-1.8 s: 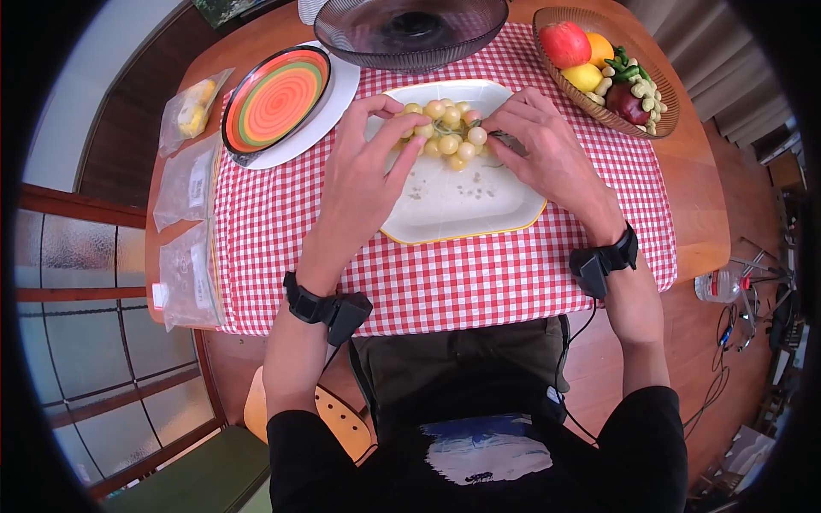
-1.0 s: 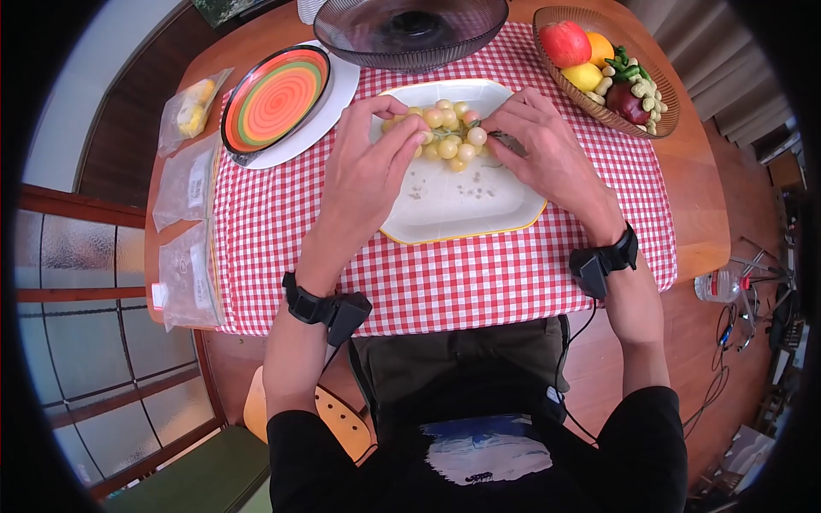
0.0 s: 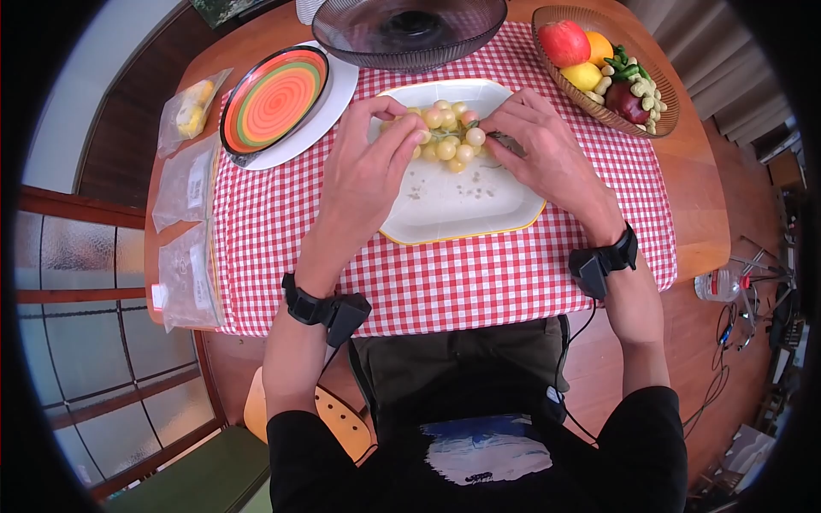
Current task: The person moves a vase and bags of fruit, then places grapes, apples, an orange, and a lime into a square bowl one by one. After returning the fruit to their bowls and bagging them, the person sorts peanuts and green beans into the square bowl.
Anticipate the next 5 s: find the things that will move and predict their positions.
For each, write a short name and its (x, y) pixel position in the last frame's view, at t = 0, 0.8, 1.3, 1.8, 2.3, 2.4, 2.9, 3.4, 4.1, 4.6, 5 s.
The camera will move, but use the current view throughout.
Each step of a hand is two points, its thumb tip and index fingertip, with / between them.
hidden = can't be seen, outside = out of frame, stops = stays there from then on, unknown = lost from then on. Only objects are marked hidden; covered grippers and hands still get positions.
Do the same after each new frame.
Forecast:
bunch of green grapes: (443, 132) (443, 133) (443, 132) (442, 131) (444, 132) (443, 133) (445, 132) (438, 127) (451, 107) (459, 97) (472, 100)
left hand: (418, 141)/(414, 121) (422, 147)/(420, 123) (434, 161)/(445, 141) (432, 161)/(442, 134) (430, 156)/(433, 135) (430, 155)/(432, 136) (431, 159)/(434, 136) (408, 135)/(404, 115) (378, 117)/(376, 97) stops
right hand: (491, 144)/(484, 127) (490, 145)/(485, 128) (490, 145)/(485, 130) (489, 144)/(485, 130) (488, 144)/(484, 129) (488, 144)/(484, 130) (492, 145)/(487, 129) (487, 120)/(487, 109) (498, 56)/(484, 38) (511, 49)/(499, 30) (519, 57)/(500, 38)

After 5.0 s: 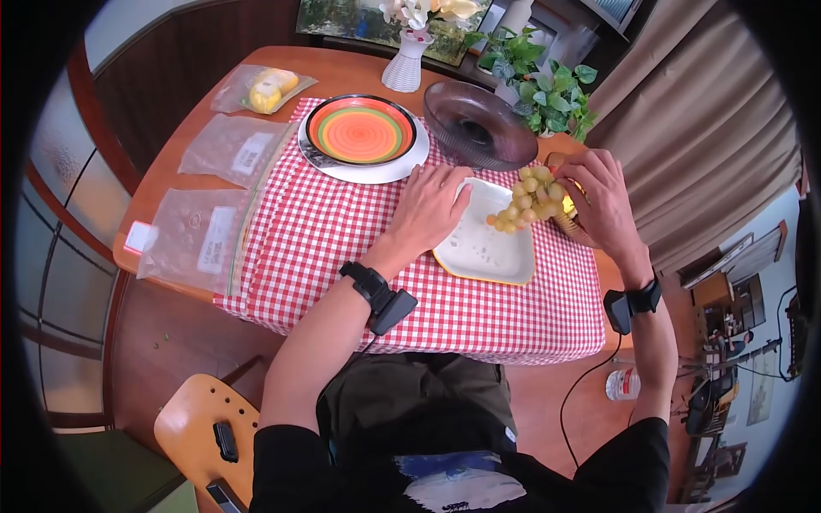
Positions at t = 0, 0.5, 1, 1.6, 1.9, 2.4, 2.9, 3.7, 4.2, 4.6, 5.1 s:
bunch of green grapes: (534, 198) (540, 181) (523, 185) (535, 187) (539, 115) (484, 98) (484, 125) (474, 117) (481, 123) stops
right hand: (563, 185)/(561, 174) (572, 165)/(572, 154) (560, 170)/(560, 158) (570, 169)/(569, 160) (572, 96)/(569, 86) (511, 87)/(513, 84) (511, 135)/(508, 133) (503, 105)/(501, 104) (530, 132)/(530, 125) (594, 185)/(596, 178) (551, 186)/(569, 170)

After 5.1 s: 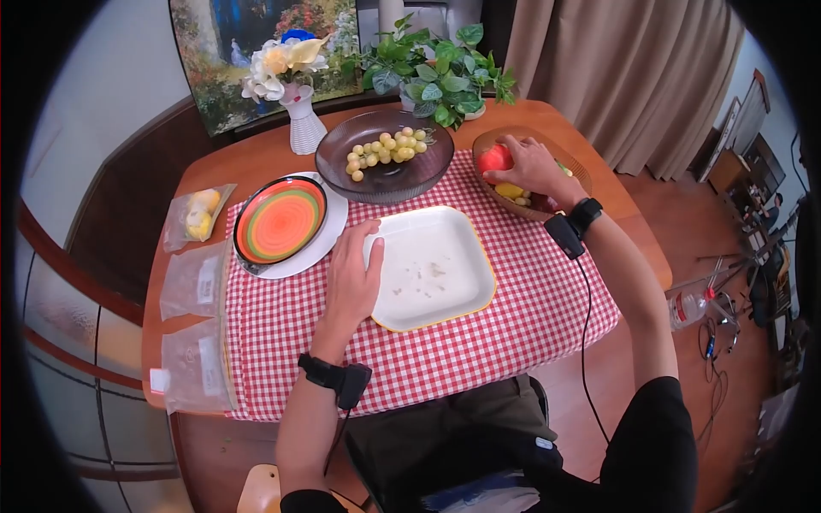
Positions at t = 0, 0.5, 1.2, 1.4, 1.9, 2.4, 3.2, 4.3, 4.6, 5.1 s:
red pomegranate: (495, 160) (430, 233) (423, 255) (425, 259) (423, 258) (419, 258) (424, 258) (423, 256) (421, 255) (415, 257)
left hand: (377, 242)/(373, 225) (400, 258)/(392, 231) (421, 290)/(413, 241) (420, 286)/(404, 243) (419, 286)/(408, 240) (417, 284)/(404, 240) (416, 283)/(421, 247) (413, 272)/(413, 248) stops
right hand: (489, 175)/(504, 145) (438, 258)/(424, 208) (428, 279)/(433, 231) (427, 282)/(429, 230) (428, 279)/(430, 230) (429, 278)/(427, 232) stops

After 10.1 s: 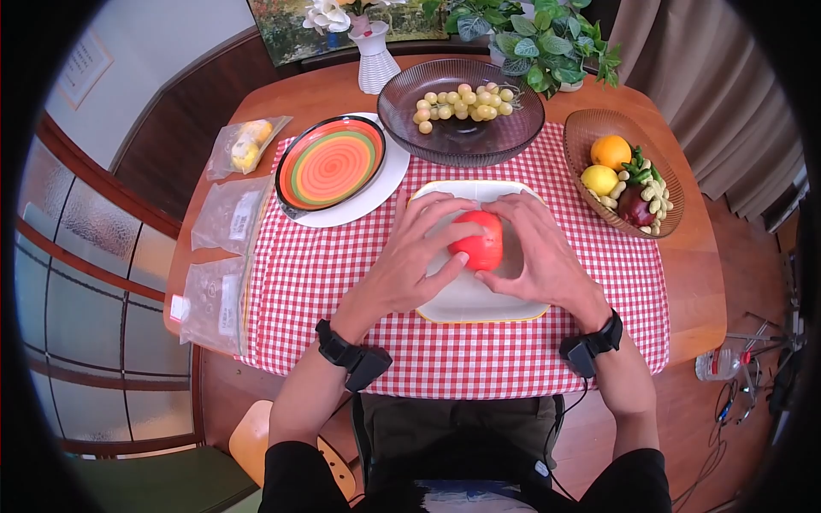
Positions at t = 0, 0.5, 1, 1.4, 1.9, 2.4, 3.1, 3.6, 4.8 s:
left hand: (464, 263)/(480, 230) (464, 258)/(471, 229) (457, 246)/(467, 229) (456, 244)/(463, 229) (459, 252)/(468, 223) (460, 252)/(472, 222) (460, 251)/(468, 228) (461, 250)/(475, 228) (464, 257)/(470, 223)

